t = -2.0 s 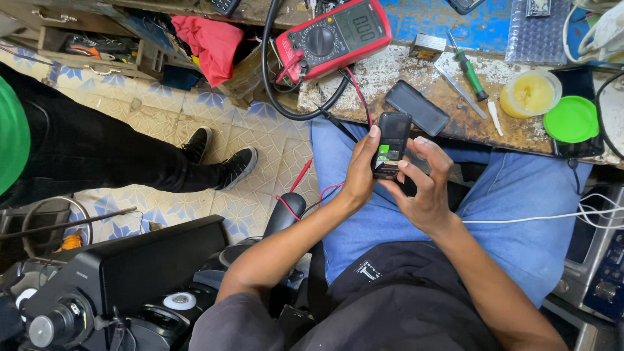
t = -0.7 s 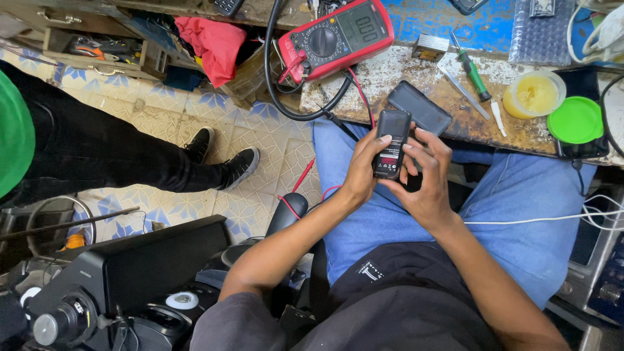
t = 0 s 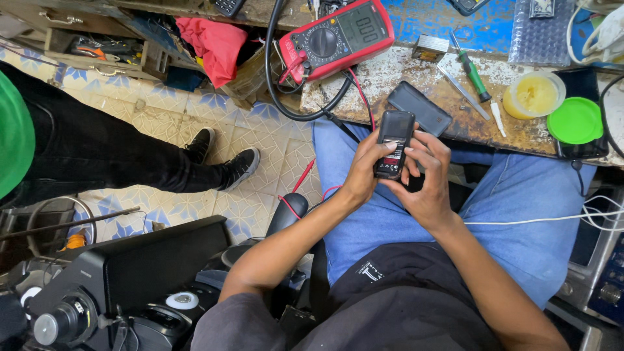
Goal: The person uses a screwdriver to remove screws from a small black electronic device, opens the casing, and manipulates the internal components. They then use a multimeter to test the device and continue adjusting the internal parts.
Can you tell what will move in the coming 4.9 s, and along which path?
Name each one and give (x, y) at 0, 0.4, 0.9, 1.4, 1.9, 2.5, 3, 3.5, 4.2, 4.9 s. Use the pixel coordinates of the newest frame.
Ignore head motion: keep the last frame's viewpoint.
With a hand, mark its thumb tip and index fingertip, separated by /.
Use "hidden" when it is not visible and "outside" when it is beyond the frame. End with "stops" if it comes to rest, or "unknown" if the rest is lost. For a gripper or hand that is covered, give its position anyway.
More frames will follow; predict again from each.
left hand: (396, 149)/(412, 135) (398, 152)/(412, 136) (400, 150)/(411, 137) (400, 143)/(412, 137) (402, 146)/(411, 137) (406, 145)/(410, 140) (398, 137)/(412, 135) (397, 142)/(410, 135) (390, 143)/(399, 142) (395, 148)/(403, 140)
right hand: (383, 182)/(410, 152) (384, 181)/(410, 151) (384, 182)/(410, 151) (383, 182)/(410, 150) (384, 182)/(410, 150) (384, 181)/(410, 149) (382, 182)/(408, 149) (382, 183)/(407, 150) (380, 184)/(403, 155) (381, 181)/(400, 143)

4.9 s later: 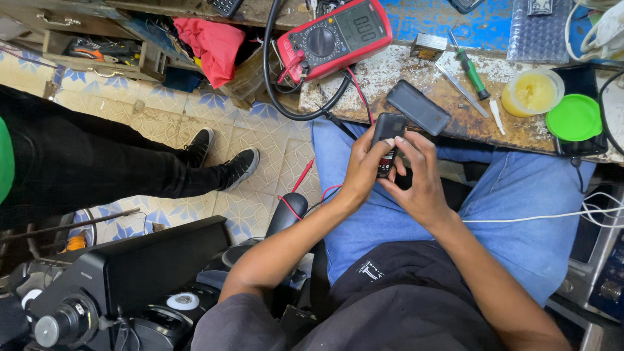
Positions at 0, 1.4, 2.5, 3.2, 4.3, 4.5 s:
small black mobile phone: (387, 144) (385, 127) (404, 90) (406, 94) (415, 89) (426, 87)
black phone battery with red and white label: (385, 161) (387, 140) (405, 100) (407, 105) (416, 101) (427, 96)
left hand: (395, 146)/(403, 138) (393, 131)/(399, 124) (243, 103)/(247, 98) (244, 98)/(244, 94) (283, 147)/(283, 147) (276, 137)/(278, 137)
right hand: (381, 179)/(399, 141) (390, 163)/(393, 144) (405, 128)/(412, 120) (405, 134)/(413, 125) (412, 132)/(422, 121) (419, 135)/(434, 118)

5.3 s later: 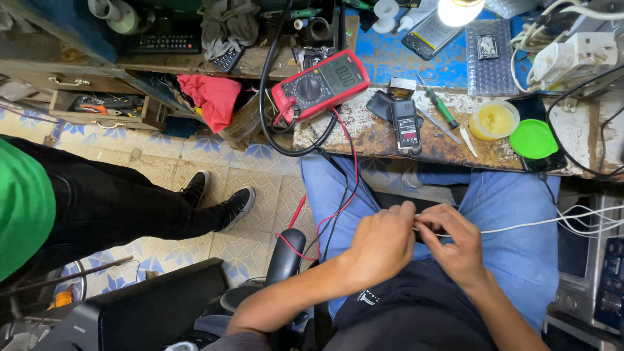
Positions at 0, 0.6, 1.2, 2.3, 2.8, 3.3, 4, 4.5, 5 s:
tiny beige scrap of paper: (415, 218) (435, 209) (442, 221) (432, 211) stops
left hand: (407, 235)/(408, 229) (432, 219)/(441, 216) (441, 228)/(446, 232) (428, 219)/(441, 214) (433, 215)/(438, 211) (433, 224)/(440, 218) (430, 215)/(437, 215) (430, 220)/(436, 217) (429, 221)/(437, 220)
right hand: (416, 228)/(415, 223) (438, 224)/(439, 219) (451, 224)/(449, 217) (439, 222)/(438, 215) stops

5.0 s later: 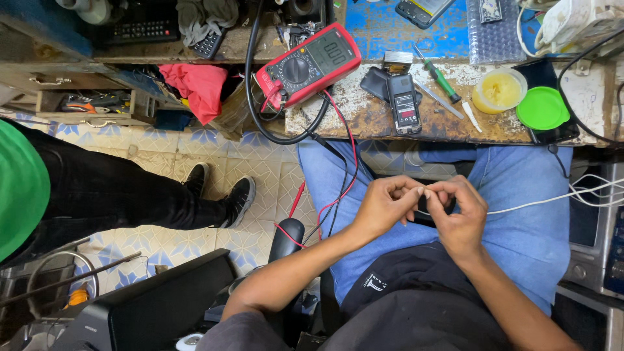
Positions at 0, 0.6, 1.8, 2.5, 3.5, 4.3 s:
small black mobile phone: (404, 103) (404, 103) (404, 103) (404, 106) (377, 154) (385, 164)
black phone battery with red and white label: (406, 110) (406, 110) (406, 110) (405, 113) (380, 166) (384, 177)
tiny beige scrap of paper: (424, 189) (415, 191) (423, 177) hidden hidden (395, 164)
left hand: (419, 198)/(427, 197) (414, 197)/(419, 197) (414, 181)/(425, 180) (401, 164)/(399, 133) (378, 147)/(399, 145) (385, 155)/(399, 170)
right hand: (430, 193)/(430, 191) (422, 198)/(418, 196) (437, 180)/(435, 178) (420, 123)/(425, 123) (403, 164)/(407, 163) (400, 169)/(401, 167)

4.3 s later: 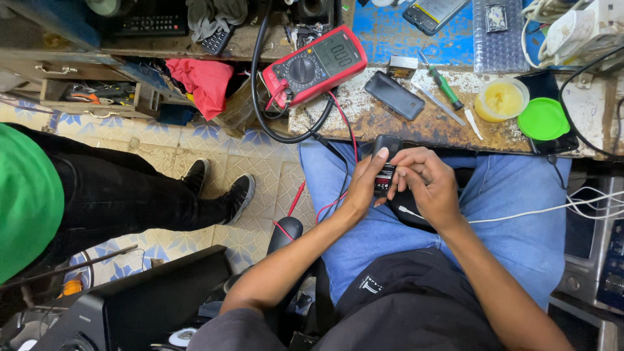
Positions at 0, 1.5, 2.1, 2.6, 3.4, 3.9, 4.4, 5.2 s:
left hand: (386, 158)/(398, 173) (393, 168)/(404, 173) (388, 162)/(399, 166) (395, 165)/(404, 170) (397, 167)/(405, 170) (394, 166)/(402, 169) (393, 168)/(399, 175) (394, 161)/(403, 174)
right hand: (400, 172)/(401, 171) (403, 172)/(395, 166) (393, 176)/(387, 170) (401, 174)/(397, 171) (403, 170)/(400, 169) (402, 173)/(397, 170) (396, 181)/(390, 174) (402, 176)/(396, 169)

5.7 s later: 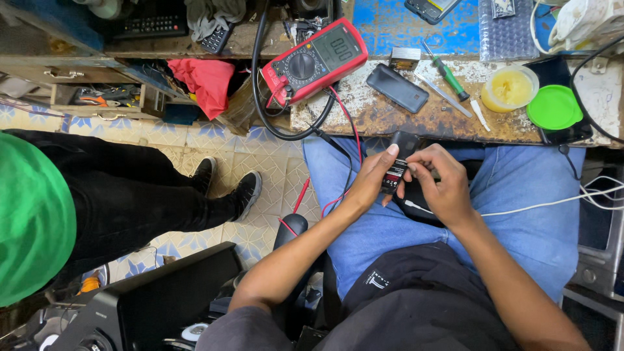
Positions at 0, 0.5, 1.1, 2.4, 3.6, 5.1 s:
left hand: (395, 155)/(410, 172) (403, 161)/(410, 167) (396, 163)/(403, 166) (397, 162)/(404, 167) (396, 162)/(401, 166) (391, 159)/(403, 161)
right hand: (414, 165)/(410, 164) (412, 166)/(407, 165) (409, 171)/(404, 170) (409, 169)/(403, 167) (406, 170)/(401, 167) (399, 170)/(395, 165)

